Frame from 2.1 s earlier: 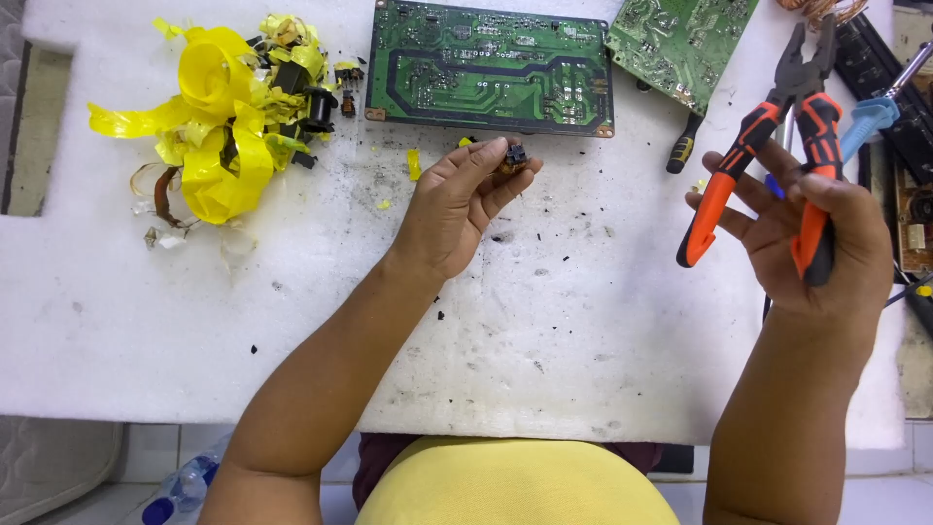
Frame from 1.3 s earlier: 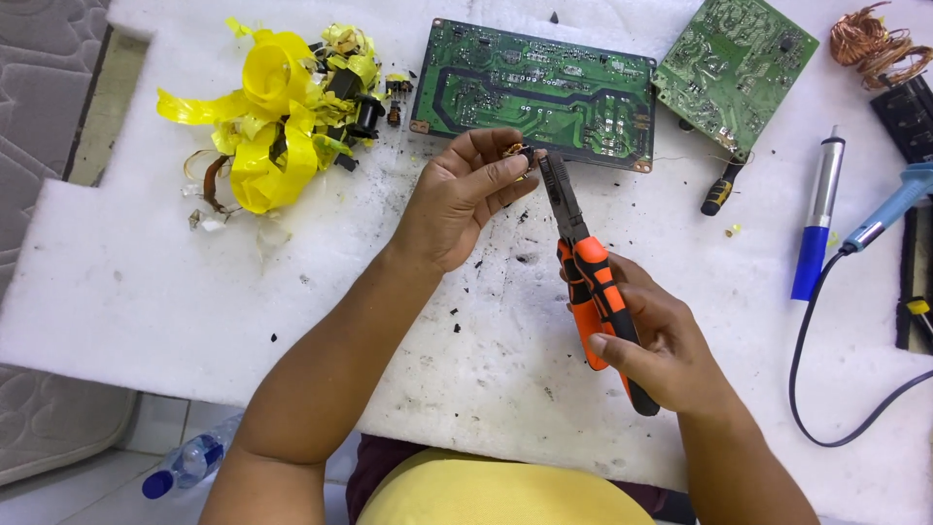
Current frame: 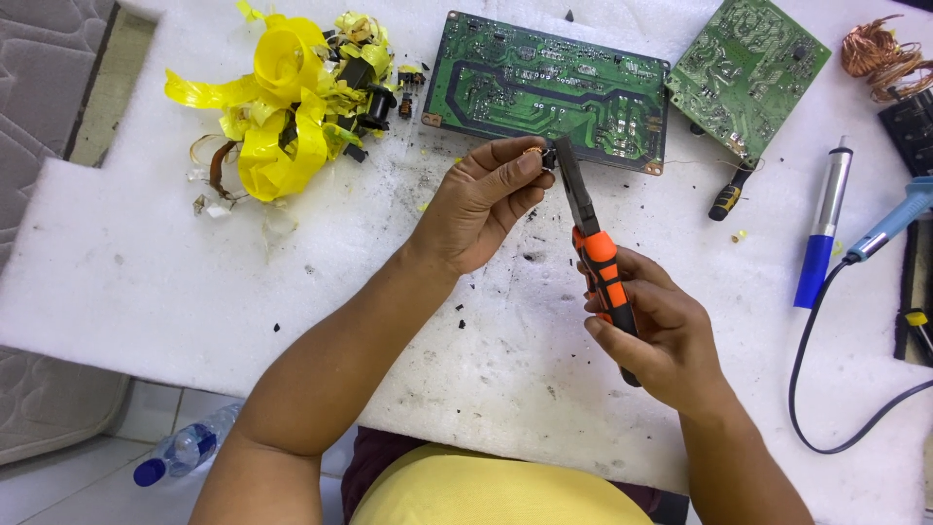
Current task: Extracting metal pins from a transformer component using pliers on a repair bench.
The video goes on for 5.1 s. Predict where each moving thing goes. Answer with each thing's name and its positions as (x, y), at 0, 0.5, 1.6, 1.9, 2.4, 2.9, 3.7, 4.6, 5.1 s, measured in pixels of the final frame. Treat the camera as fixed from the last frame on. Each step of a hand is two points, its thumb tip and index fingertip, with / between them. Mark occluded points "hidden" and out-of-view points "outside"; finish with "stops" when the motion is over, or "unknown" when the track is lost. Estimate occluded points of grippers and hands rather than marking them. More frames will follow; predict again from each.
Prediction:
small copper-wound transformer: (544, 157) (542, 165) (539, 144) (541, 144) (541, 144) (539, 145) (537, 140) (544, 147) (549, 146)
left hand: (527, 160)/(539, 145) (523, 165)/(540, 145) (525, 146)/(530, 131) (527, 146)/(530, 135) (522, 148)/(529, 132) (511, 146)/(530, 125) (518, 147)/(523, 133) (521, 149)/(537, 135) (529, 151)/(535, 134)
right hand: (586, 325)/(587, 307) (605, 334)/(592, 325) (580, 340)/(582, 319) (573, 333)/(578, 312) (575, 321)/(572, 296) (604, 332)/(580, 302) (564, 327)/(572, 275) (582, 323)/(577, 247) (588, 310)/(595, 248)

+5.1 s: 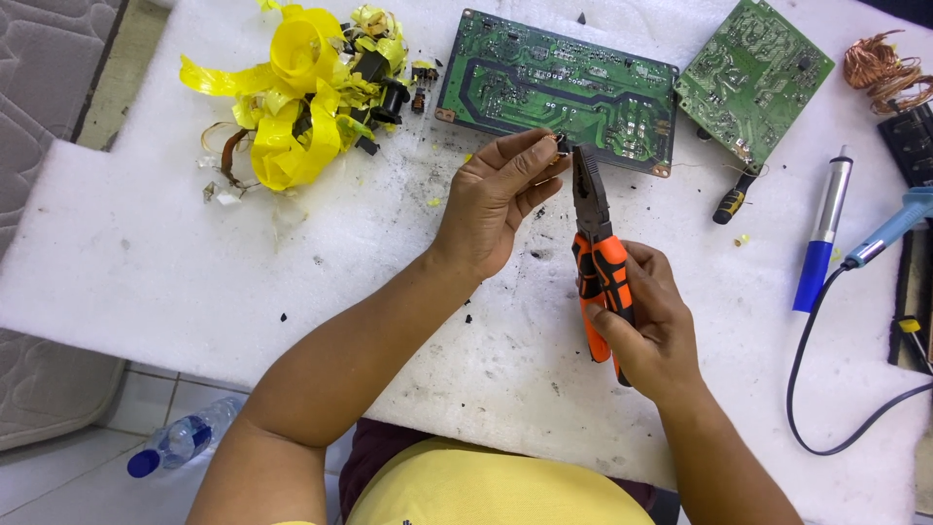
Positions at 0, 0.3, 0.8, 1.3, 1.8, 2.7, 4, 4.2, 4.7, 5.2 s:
orange and black pliers: (599, 254) (598, 245) (593, 248) (580, 256) (573, 264) (585, 265) (601, 258) (593, 256) (577, 266) (587, 258)
small copper-wound transformer: (561, 144) (552, 141) (554, 142) (537, 147) (533, 157) (548, 148) (565, 149) (552, 145) (518, 113) (533, 145)
left hand: (542, 149)/(548, 132) (535, 143)/(541, 129) (539, 141)/(541, 132) (534, 132)/(530, 133) (534, 141)/(528, 149) (531, 130)/(552, 130) (547, 150)/(569, 146) (539, 142)/(564, 145) (528, 133)/(524, 89) (545, 158)/(549, 124)
right hand: (594, 307)/(602, 246) (600, 303)/(604, 247) (596, 307)/(599, 244) (588, 315)/(587, 253) (586, 311)/(585, 259) (601, 316)/(582, 262) (617, 309)/(597, 249) (608, 306)/(591, 246) (605, 306)/(579, 277) (620, 301)/(583, 251)

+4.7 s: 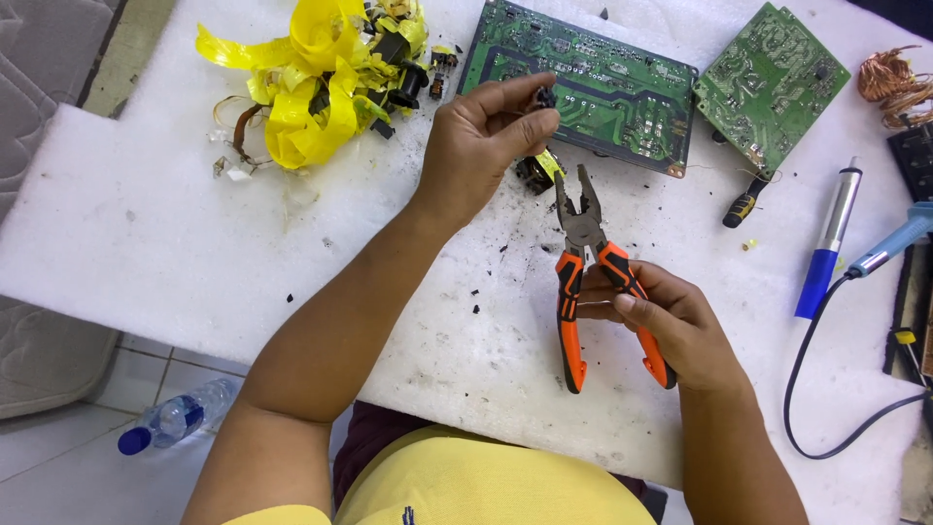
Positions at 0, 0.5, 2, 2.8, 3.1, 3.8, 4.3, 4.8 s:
orange and black pliers: (590, 260) (602, 252) (604, 261) (592, 288) (585, 300) (603, 260) (612, 252) (629, 262)
small copper-wound transformer: (544, 101) (555, 135) (576, 149) (548, 182) (523, 200) (578, 148) (566, 115) (591, 135)
left hand: (553, 122)/(550, 76) (567, 149)/(572, 114) (559, 150)/(587, 135) (544, 176)/(568, 169) (524, 217)/(545, 204) (565, 128)/(571, 135) (562, 127)/(567, 87) (581, 152)/(589, 114)
right hand: (618, 301)/(591, 271) (634, 296)/(597, 245) (630, 301)/(596, 260) (621, 323)/(584, 298) (611, 333)/(577, 316) (602, 302)/(602, 244) (630, 293)/(602, 246) (662, 314)/(621, 256)

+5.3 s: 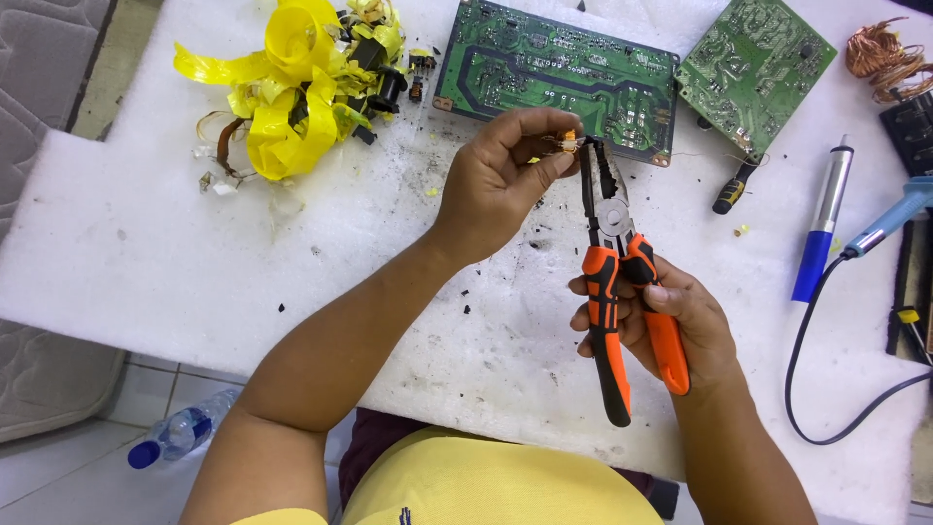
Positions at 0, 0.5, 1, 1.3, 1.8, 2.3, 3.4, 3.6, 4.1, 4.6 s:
orange and black pliers: (617, 258) (623, 261) (604, 257) (606, 257) (612, 253) (599, 273) (587, 285) stops
small copper-wound transformer: (573, 141) (568, 140) (557, 128) (567, 140) (559, 141) (541, 160) (549, 184) (550, 181) (552, 185) (559, 183)
left hand: (567, 162)/(574, 124) (554, 138)/(563, 118) (557, 140)/(547, 116) (568, 153)/(556, 131) (547, 130)/(537, 133) (543, 140)/(543, 156) (558, 161)/(577, 185) (560, 152)/(579, 172) (559, 161)/(576, 180) (569, 169)/(577, 175)
right hand: (648, 299)/(600, 264) (660, 304)/(607, 276) (595, 313)/(582, 273) (583, 312)/(584, 287) (630, 303)/(606, 266) (626, 310)/(597, 283) (620, 317)/(582, 301) (607, 325)/(584, 293) (579, 346)/(566, 296) (572, 328)/(568, 288)

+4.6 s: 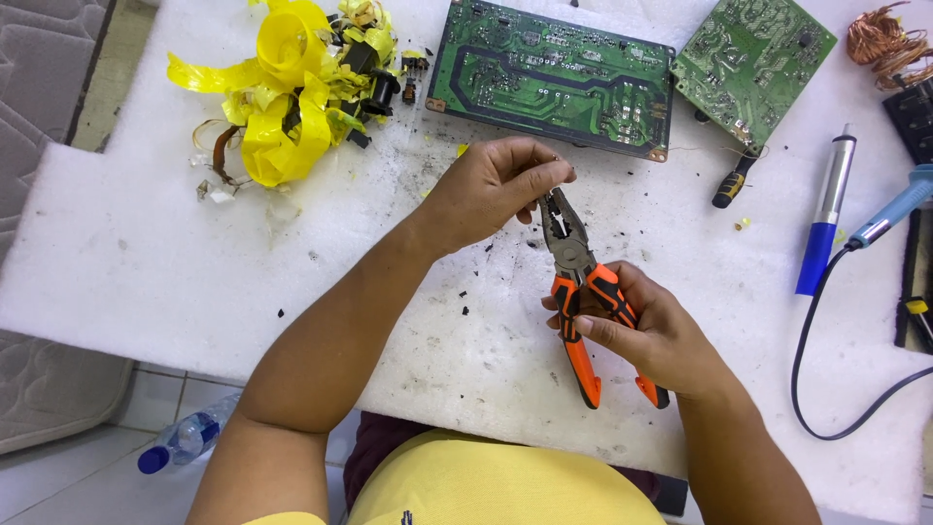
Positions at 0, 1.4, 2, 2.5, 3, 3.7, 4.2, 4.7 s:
orange and black pliers: (582, 283) (622, 266) (627, 258) (627, 258) (627, 258) (627, 258) (627, 258) (635, 249)
small copper-wound transformer: (553, 182) (547, 142) (594, 215) (598, 223) (600, 211) (604, 220) (603, 229) (563, 159)
left hand: (562, 169)/(571, 174) (535, 147)/(547, 122) (587, 223)/(599, 201) (590, 219)/(603, 199) (598, 220)/(606, 193) (602, 233)/(611, 209) (606, 240)/(617, 218) (561, 183)/(563, 154)
right hand: (570, 328)/(566, 287) (639, 294)/(625, 258) (593, 231)/(620, 187) (599, 233)/(611, 205) (607, 226)/(614, 199) (620, 228)/(615, 209) (616, 234)/(615, 218) (596, 292)/(648, 277)

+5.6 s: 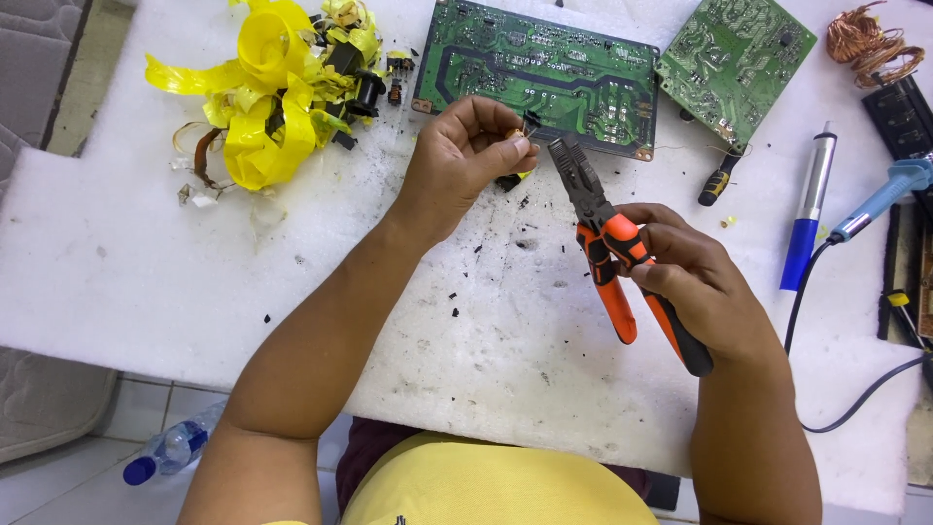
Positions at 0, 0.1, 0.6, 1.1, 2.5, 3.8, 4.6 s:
orange and black pliers: (608, 236) (606, 238) (604, 238) (600, 236) (604, 231) (562, 227) (566, 203)
small copper-wound transformer: (525, 128) (529, 133) (543, 137) (551, 153) (561, 162) (519, 167) (528, 135)
left hand: (524, 144)/(518, 127) (529, 148)/(524, 131) (540, 154)/(541, 124) (554, 166)/(549, 141) (562, 177)/(551, 156) (611, 246)/(576, 204) (543, 158)/(522, 121)
right hand: (639, 272)/(627, 274) (633, 273)/(612, 271) (632, 271)/(612, 271) (631, 274)/(604, 272) (604, 267)/(599, 267) (552, 276)/(560, 255) (538, 251)/(554, 238)

